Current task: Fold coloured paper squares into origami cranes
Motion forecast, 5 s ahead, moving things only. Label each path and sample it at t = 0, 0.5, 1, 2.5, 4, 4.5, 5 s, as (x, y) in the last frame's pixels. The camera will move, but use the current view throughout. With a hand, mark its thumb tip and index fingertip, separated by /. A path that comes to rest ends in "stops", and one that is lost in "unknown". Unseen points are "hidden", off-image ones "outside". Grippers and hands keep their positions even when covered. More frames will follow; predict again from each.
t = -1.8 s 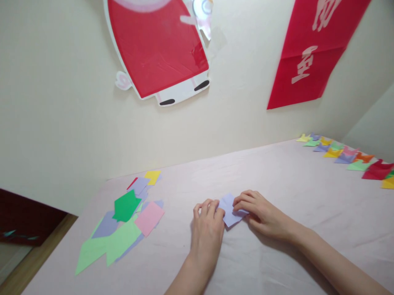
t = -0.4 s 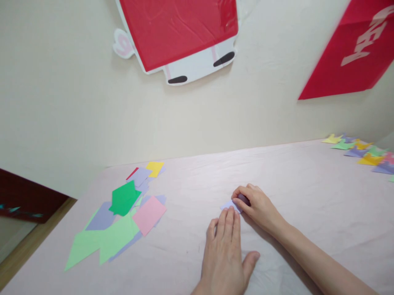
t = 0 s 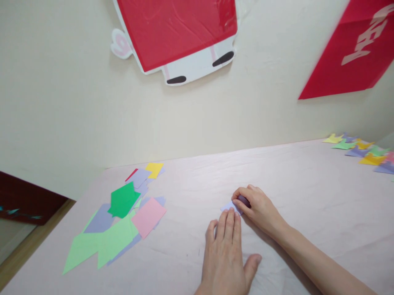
left hand: (261, 256)/(239, 217) (264, 254)/(241, 216) (265, 251)/(242, 214) (248, 247)/(234, 229) (234, 194)/(223, 183) (237, 197)/(232, 188) (247, 209)/(228, 180)
right hand: (236, 200)/(235, 203) (235, 199)/(235, 203) (242, 206)/(235, 203) (249, 209)/(233, 195) (247, 206)/(239, 200) (248, 205)/(244, 208) (248, 201)/(246, 203)

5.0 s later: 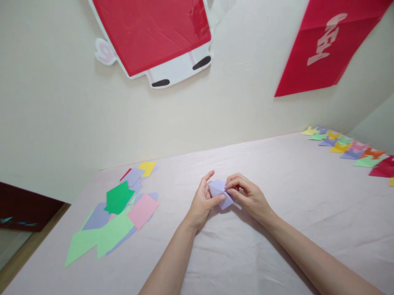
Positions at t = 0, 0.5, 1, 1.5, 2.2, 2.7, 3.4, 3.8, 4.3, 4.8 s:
lavender origami paper: (221, 193) (218, 187) (217, 192) (220, 193) (223, 187) (226, 183) (223, 184) (223, 194) (224, 196) (220, 190)
left hand: (227, 196)/(214, 173) (221, 190)/(220, 185) (222, 190)/(223, 188) (220, 189)/(222, 190) (222, 190)/(222, 193) (220, 190)/(221, 192) (218, 191)/(222, 192) (220, 192)/(220, 196) (220, 189)/(221, 193) (224, 191)/(224, 193)
right hand: (228, 189)/(227, 192) (232, 188)/(228, 190) (228, 189)/(226, 191) (229, 189)/(228, 189) (232, 184)/(234, 188) (228, 190)/(225, 183) (227, 190)/(226, 190) (227, 189)/(228, 191) (224, 190)/(224, 191) (226, 185)/(228, 191)

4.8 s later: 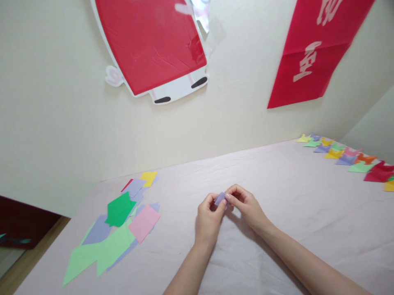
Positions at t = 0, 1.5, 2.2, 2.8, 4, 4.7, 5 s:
lavender origami paper: (220, 199) (225, 200) (228, 218) (228, 221) (225, 222) stops
left hand: (225, 200)/(225, 202) (224, 199)/(223, 209) (218, 233)/(232, 226) (222, 240)/(229, 238) (223, 241)/(233, 232) stops
right hand: (226, 194)/(228, 200) (227, 193)/(224, 193) (239, 213)/(233, 214) (233, 224)/(233, 227) (227, 216)/(230, 219) stops

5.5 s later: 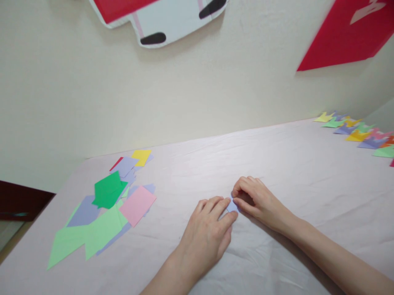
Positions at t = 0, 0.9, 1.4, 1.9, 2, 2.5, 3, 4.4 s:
lavender origami paper: (231, 206) (234, 205) (233, 207) (224, 210) (225, 212) (224, 208) stops
left hand: (229, 226)/(239, 219) (228, 223)/(236, 224) (226, 229)/(233, 228) (220, 231)/(231, 210) (223, 225)/(233, 207) (225, 219)/(223, 213) (224, 217)/(223, 216) (217, 207)/(219, 211)
right hand: (236, 198)/(237, 200) (245, 201)/(233, 195) (238, 206)/(230, 195) (237, 209)/(230, 195) (239, 204)/(232, 194) (232, 209)/(228, 211) (230, 213)/(226, 213) (231, 205)/(230, 208)

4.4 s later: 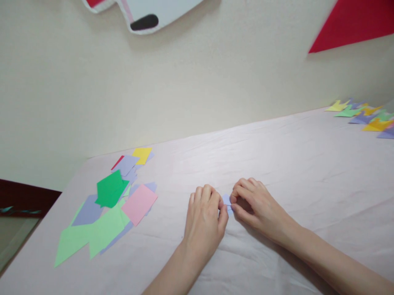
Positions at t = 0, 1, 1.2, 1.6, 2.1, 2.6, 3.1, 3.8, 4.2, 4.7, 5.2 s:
lavender origami paper: (227, 205) (228, 206) (227, 206) (226, 207) (226, 208) (228, 208) (226, 208) (225, 210) (226, 211) (229, 206) (234, 209)
left hand: (221, 205)/(222, 210) (221, 206)/(222, 210) (222, 205)/(222, 210) (220, 207)/(224, 204) (217, 208)/(225, 205) (216, 210)/(224, 206) (216, 212)/(221, 203) (219, 215)/(223, 201) (219, 216)/(224, 210) (234, 211)/(235, 211) (224, 230)/(238, 218)
right hand: (236, 203)/(234, 206) (240, 200)/(233, 206) (234, 202)/(232, 204) (237, 204)/(231, 204) (230, 206)/(230, 204) (245, 206)/(228, 202) (244, 205)/(228, 203) (251, 208)/(237, 199) (244, 225)/(236, 210) (247, 215)/(242, 204) (244, 207)/(238, 215)

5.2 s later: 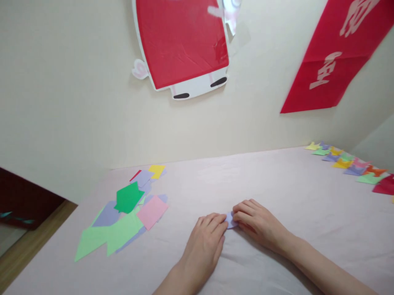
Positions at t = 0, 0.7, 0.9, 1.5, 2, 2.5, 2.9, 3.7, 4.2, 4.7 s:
left hand: (222, 236)/(233, 227) (222, 239)/(232, 231) (223, 241)/(234, 230) (223, 241)/(234, 228) (225, 241)/(233, 227) (222, 241)/(231, 233) (223, 242)/(231, 233) (221, 241)/(232, 229) (225, 244)/(233, 225) (227, 228)/(234, 226)
right hand: (238, 220)/(234, 226) (236, 218)/(236, 223) (233, 216)/(235, 221) (232, 216)/(234, 219) (233, 215)/(234, 218) (235, 214)/(232, 215) (231, 220)/(231, 216) (243, 218)/(232, 215) (238, 216)/(233, 214) (239, 221)/(236, 220)

